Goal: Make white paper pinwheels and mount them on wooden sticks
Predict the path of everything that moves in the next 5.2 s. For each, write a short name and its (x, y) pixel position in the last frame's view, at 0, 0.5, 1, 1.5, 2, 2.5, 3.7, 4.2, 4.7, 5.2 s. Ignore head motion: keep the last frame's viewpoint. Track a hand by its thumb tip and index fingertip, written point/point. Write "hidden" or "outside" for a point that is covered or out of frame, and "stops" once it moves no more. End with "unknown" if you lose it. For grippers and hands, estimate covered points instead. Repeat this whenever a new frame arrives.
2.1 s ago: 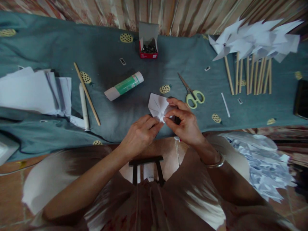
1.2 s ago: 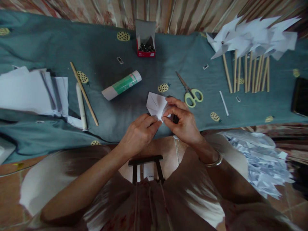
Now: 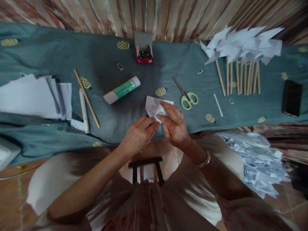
white paper pinwheel: (158, 111) (157, 110) (153, 114) (153, 113) (156, 118) (157, 119) (158, 120) (156, 118) stops
left hand: (157, 128)/(159, 126) (152, 126)/(154, 124) (142, 120)/(146, 116) (154, 128)/(155, 126) (152, 134)/(152, 132) (152, 134)/(153, 132) (151, 136)/(153, 134) (151, 137)/(157, 131) (152, 137)/(158, 133) (153, 136)/(158, 132)
right hand: (163, 123)/(155, 119) (171, 112)/(164, 100) (170, 121)/(162, 115) (170, 124)/(161, 118) (164, 137)/(160, 124) (164, 138)/(161, 131) (165, 134)/(163, 136) (160, 125)/(159, 127) stops

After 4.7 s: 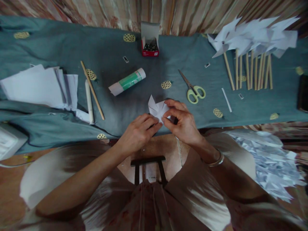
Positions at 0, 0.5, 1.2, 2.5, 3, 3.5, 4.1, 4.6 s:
left hand: (156, 130)/(162, 127) (157, 129)/(162, 125) (158, 129)/(162, 126) (158, 129)/(161, 126) (158, 129)/(161, 126) (151, 120)/(155, 117) (162, 131)/(160, 127) (159, 129)/(159, 128)
right hand: (164, 117)/(163, 120) (164, 117)/(163, 120) (163, 117)/(163, 118) (165, 123)/(158, 118) (168, 122)/(159, 115) (179, 112)/(171, 105) (179, 116)/(171, 114) (182, 118)/(174, 116)

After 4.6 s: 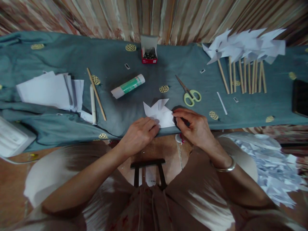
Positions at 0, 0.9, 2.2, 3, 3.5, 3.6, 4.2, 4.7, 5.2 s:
left hand: (157, 130)/(157, 129) (155, 132)/(154, 133) (159, 134)/(164, 131) stops
right hand: (179, 119)/(171, 117) (171, 130)/(170, 130) (168, 125)/(168, 124) (166, 128)/(162, 125) (166, 129)/(162, 126) (166, 128)/(162, 125) (166, 128)/(161, 124) (168, 126)/(160, 120) (168, 126)/(161, 121)

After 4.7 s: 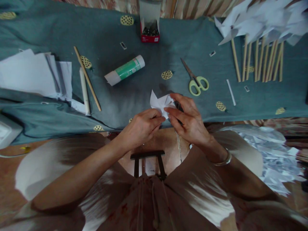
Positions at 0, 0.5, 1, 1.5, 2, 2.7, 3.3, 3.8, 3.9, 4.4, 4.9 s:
white paper pinwheel: (164, 106) (163, 105) (162, 105) (159, 107) (160, 102) (154, 90) (157, 82) (156, 78) (157, 78) (151, 79) (150, 78)
left hand: (160, 123)/(165, 123) (160, 123)/(165, 122) (161, 124)/(165, 120) (148, 108)/(153, 106) (151, 100)/(151, 95) (160, 95)/(152, 86) (161, 84)/(154, 74) (158, 81)/(151, 71) (159, 82)/(152, 71) (152, 83)/(148, 70) (149, 82)/(145, 70)
right hand: (170, 117)/(161, 110) (170, 118)/(162, 112) (169, 116)/(160, 109) (171, 118)/(160, 112) (169, 112)/(160, 107) (159, 105)/(151, 92) (163, 84)/(170, 69) (158, 81)/(162, 73) (156, 80)/(162, 73) (152, 79)/(157, 69) (149, 78)/(154, 70)

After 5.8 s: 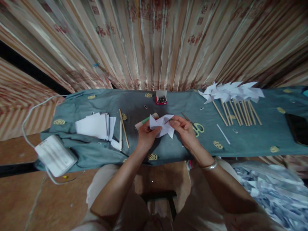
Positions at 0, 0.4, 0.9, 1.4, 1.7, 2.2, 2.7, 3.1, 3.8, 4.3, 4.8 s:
white paper pinwheel: (162, 126) (156, 121) (139, 113) (138, 112) (139, 113) (139, 113) (154, 120) (156, 120) (161, 122) (169, 127) (171, 128)
metal thumbtack: hidden hidden hidden hidden hidden (161, 99) (172, 134) (171, 132) (175, 133) (174, 132) (173, 132)
left hand: (162, 128)/(158, 120) (156, 124)/(154, 117) (139, 115)/(136, 110) (138, 115)/(135, 111) (140, 115)/(136, 110) (140, 115)/(136, 111) (155, 122)/(151, 116) (158, 123)/(154, 118) (161, 124)/(158, 119) (172, 129)/(167, 122) (174, 131)/(169, 124)
right hand: (169, 122)/(169, 119) (172, 116)/(172, 116) (162, 100)/(160, 100) (160, 99)/(159, 100) (161, 99)/(159, 100) (160, 98)/(162, 101) (173, 135)/(173, 136) (173, 134)/(172, 132) (176, 134)/(174, 135) stops

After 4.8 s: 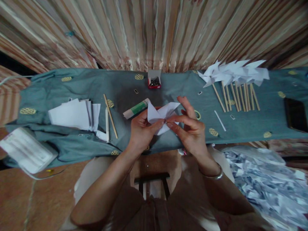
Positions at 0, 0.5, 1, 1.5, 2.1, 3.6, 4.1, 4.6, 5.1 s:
white paper pinwheel: (163, 116) (162, 114) (167, 114) (173, 116) (179, 119) (178, 122) stops
metal thumbtack: (166, 121) (176, 119) (175, 124) (183, 126) (182, 125) (181, 125) stops
left hand: (167, 120)/(161, 112) (163, 117)/(158, 108) (170, 118)/(165, 110) (176, 118)/(170, 109) (182, 123)/(177, 115) (184, 126)/(177, 117) stops
right hand: (168, 124)/(167, 123) (177, 121)/(176, 120) (175, 126)/(176, 125) (183, 128)/(185, 127) (184, 128)/(184, 127) (183, 128)/(183, 128) (182, 128)/(183, 127) (182, 128)/(192, 109) (182, 127)/(188, 110)

